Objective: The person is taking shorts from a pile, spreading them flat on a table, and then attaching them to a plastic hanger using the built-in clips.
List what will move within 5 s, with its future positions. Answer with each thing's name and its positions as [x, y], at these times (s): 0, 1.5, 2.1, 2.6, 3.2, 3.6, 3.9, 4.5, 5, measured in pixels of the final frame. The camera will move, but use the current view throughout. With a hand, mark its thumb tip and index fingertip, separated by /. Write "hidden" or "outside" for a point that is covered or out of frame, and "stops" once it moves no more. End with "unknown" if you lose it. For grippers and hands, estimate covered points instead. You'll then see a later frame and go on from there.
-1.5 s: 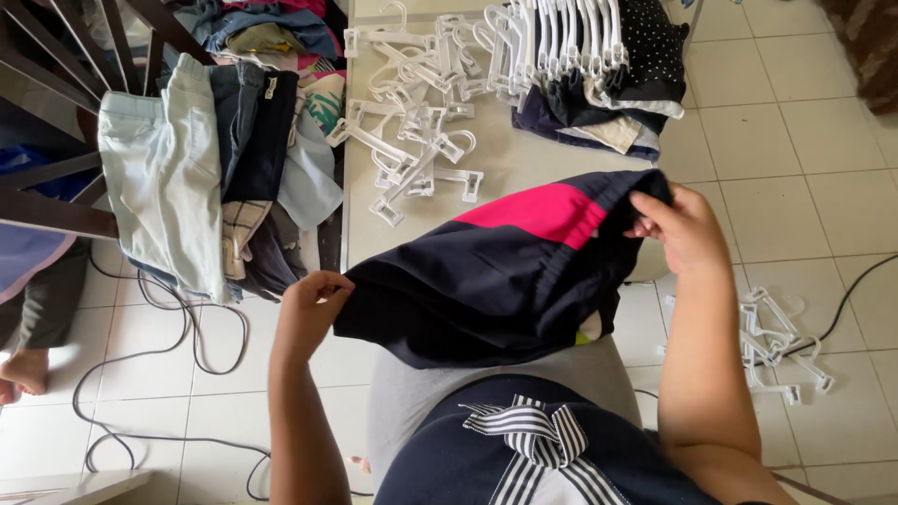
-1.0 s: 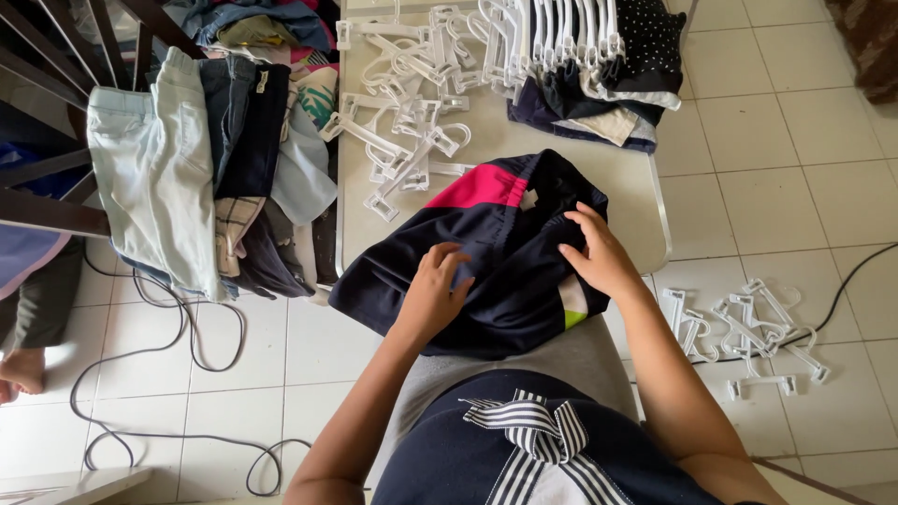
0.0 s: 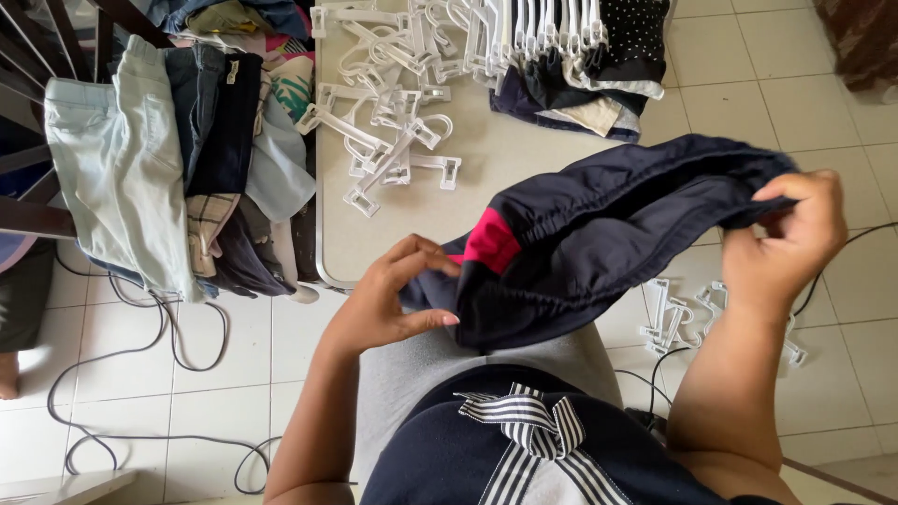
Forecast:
navy shorts with pink panels: [589, 238] [499, 304] [500, 297] [477, 280] [476, 278] [449, 360] [510, 287] [487, 280] [476, 286]
left hand: [457, 324]/[457, 274] [348, 323]/[347, 315] [432, 316]/[409, 331] [317, 253]/[321, 253] [362, 251]/[315, 246] [225, 395]/[167, 421] [340, 232]/[340, 229] [372, 264]/[373, 261] [394, 277]/[366, 293]
right hand: [751, 207]/[759, 199] [678, 260]/[670, 246] [637, 255]/[619, 239] [652, 226]/[642, 226] [660, 233]/[650, 232] [770, 439]/[768, 376] [689, 191]/[717, 185] [615, 248]/[626, 240] [555, 289]/[554, 253]

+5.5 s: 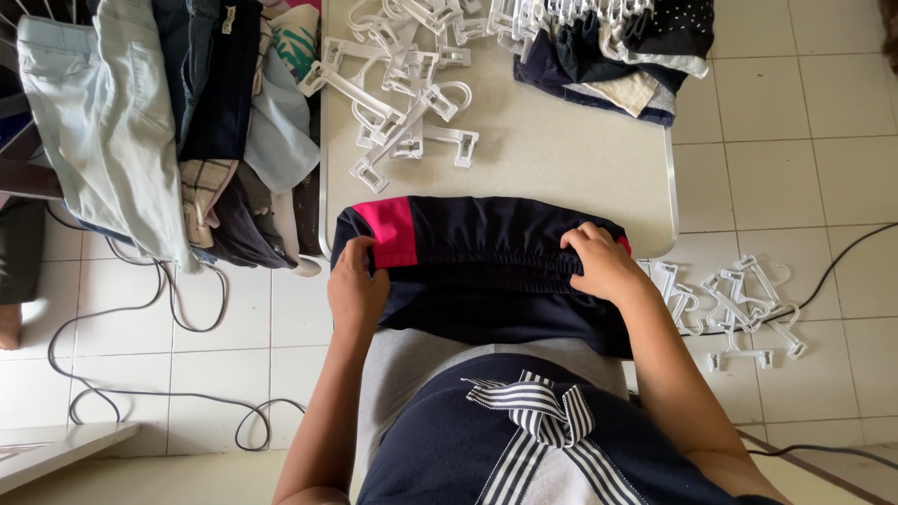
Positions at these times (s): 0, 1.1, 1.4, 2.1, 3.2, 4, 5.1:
navy shorts with pink panels: [480, 269] [507, 302] [572, 251] [691, 226] [498, 260] [515, 279] [506, 284]
left hand: [376, 272]/[370, 245] [485, 274]/[499, 248] [482, 317]/[518, 278] [554, 322]/[545, 273] [392, 246]/[347, 213] [402, 394]/[415, 355] [463, 231]/[457, 212]
right hand: [573, 278]/[565, 252] [519, 296]/[522, 279] [641, 201]/[650, 198] [789, 222]/[871, 195] [626, 260]/[622, 221] [657, 273]/[645, 266] [536, 223]/[549, 200]

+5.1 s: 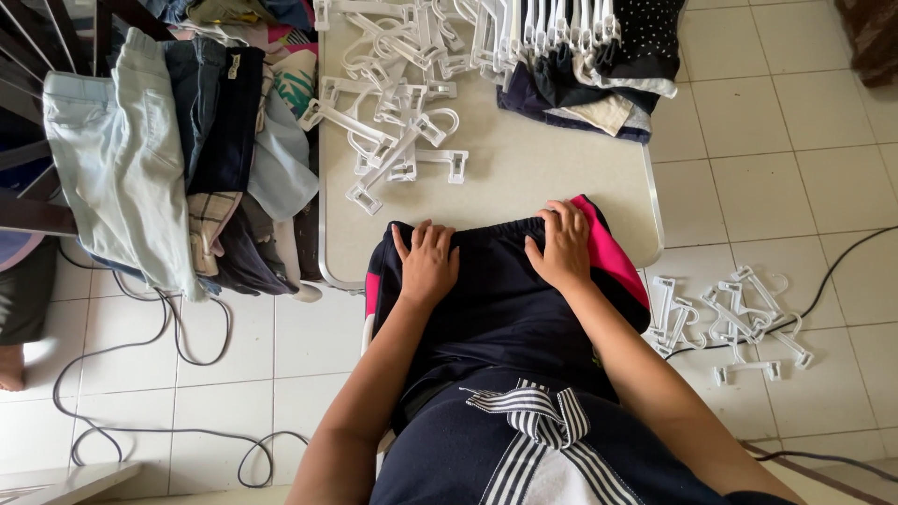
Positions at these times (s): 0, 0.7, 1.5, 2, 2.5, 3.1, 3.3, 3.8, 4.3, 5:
navy shorts with pink panels: [502, 297] [501, 305] [504, 301] [498, 298] [502, 287] stops
left hand: [458, 248]/[452, 230] [462, 277]/[455, 267] [447, 272]/[415, 255] [402, 260]/[396, 243] [392, 236]/[394, 219] [508, 282]/[507, 246] [503, 291]/[504, 252] [491, 257]/[476, 217] [505, 226]/[492, 193] [500, 234]/[493, 200]
right hand: [528, 237]/[539, 215] [540, 228]/[560, 233] [549, 224]/[573, 225] [573, 226]/[588, 225] [575, 216]/[582, 205] [500, 249]/[494, 216] [490, 257]/[495, 219] [532, 208]/[560, 183] stops

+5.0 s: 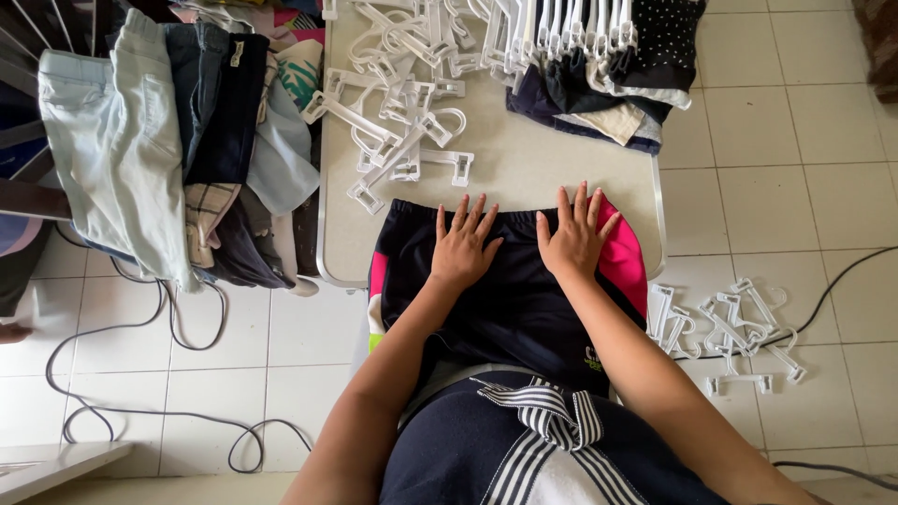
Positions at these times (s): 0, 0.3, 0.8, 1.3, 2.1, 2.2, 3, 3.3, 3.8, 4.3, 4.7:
left hand: [502, 240]/[496, 205] [499, 236]/[497, 206] [486, 229]/[492, 213] [446, 198]/[437, 179] [448, 201]/[430, 176] [449, 201]/[430, 176] [422, 197]/[385, 176] [423, 198]/[390, 176] [447, 202]/[425, 176] [448, 194]/[428, 171] [470, 92]/[442, 79]
right hand: [539, 214]/[563, 192] [540, 216]/[563, 192] [540, 218]/[562, 194] [541, 218]/[561, 195] [542, 219]/[560, 196] [542, 219]/[560, 196] [540, 219]/[560, 197] [545, 219]/[569, 189] [511, 192]/[536, 158] [502, 189]/[515, 165] [507, 190]/[514, 162]

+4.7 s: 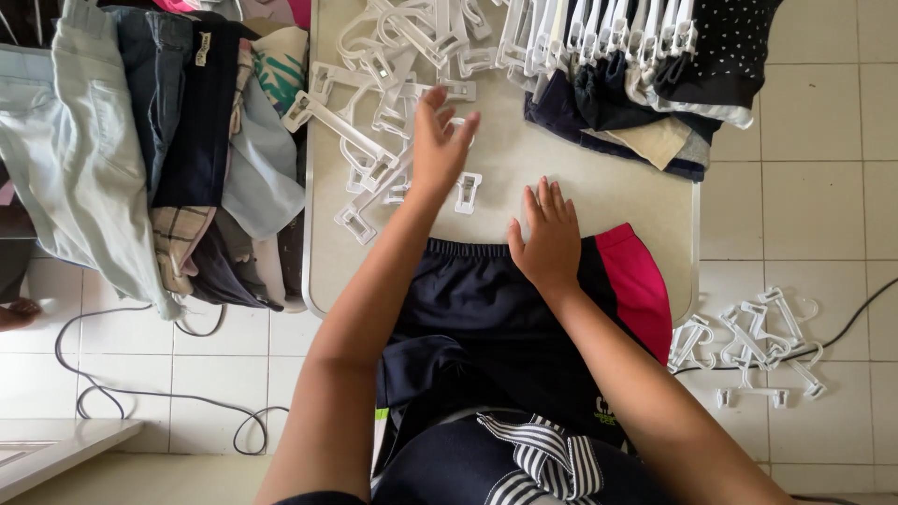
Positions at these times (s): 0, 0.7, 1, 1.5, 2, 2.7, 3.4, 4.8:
long white clip hanger: [411, 34] [415, 27] [417, 24] [389, 31] [377, 49] [371, 20] [323, 105] [451, 266]
short white clip hanger: hidden hidden hidden [438, 42] [424, 49] [416, 50] [365, 93] [481, 315]
left hand: [476, 112]/[444, 90] [424, 26]/[428, 36] [437, 26]/[438, 37] [418, 78]/[404, 86] [387, 97]/[401, 85] [381, 97]/[396, 107] [355, 158]/[359, 144] [413, 310]/[426, 292]

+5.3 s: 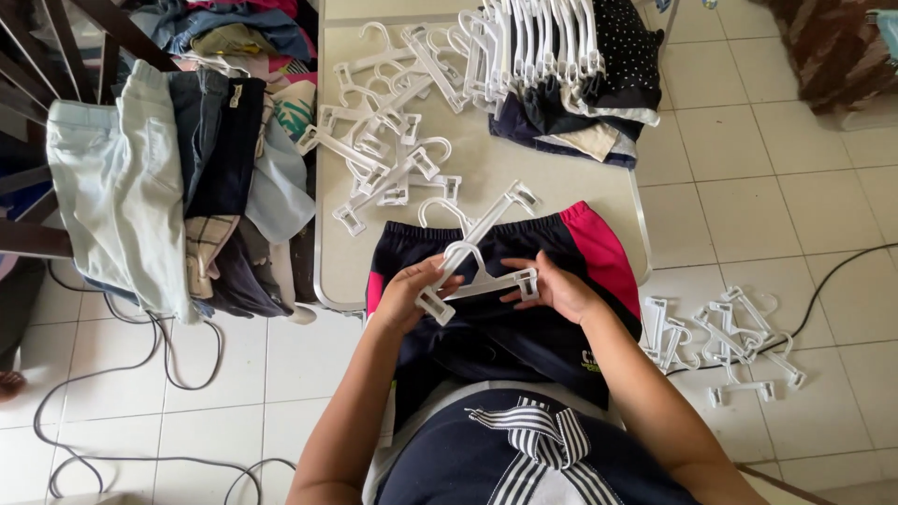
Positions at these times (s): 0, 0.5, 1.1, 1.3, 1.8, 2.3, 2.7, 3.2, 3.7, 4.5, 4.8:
long white clip hanger: [474, 240] [478, 239] [479, 225] [476, 229] [477, 222] [482, 220] [492, 233] [493, 239] [486, 220] [486, 212] [486, 212]
short white clip hanger: [485, 286] [499, 275] [514, 223] [475, 177] [398, 93] [385, 92] stops
left hand: [441, 271]/[449, 272] [451, 265]/[465, 252] [455, 260]/[469, 242] [454, 258]/[469, 237] [451, 255]/[466, 234] [453, 253]/[470, 234] [455, 257]/[473, 244] [431, 227]/[468, 238] [429, 248]/[403, 219] [398, 285]/[361, 285] [390, 307]/[376, 320]
right hand: [540, 249]/[502, 261] [531, 264]/[521, 288] [592, 209]/[561, 228] [543, 179]/[517, 190] [446, 112]/[418, 119] [416, 138]/[424, 132] [550, 210]/[569, 189] [561, 225]/[553, 222] [553, 225]/[555, 229] [592, 252]/[629, 241] [586, 260]/[612, 257]

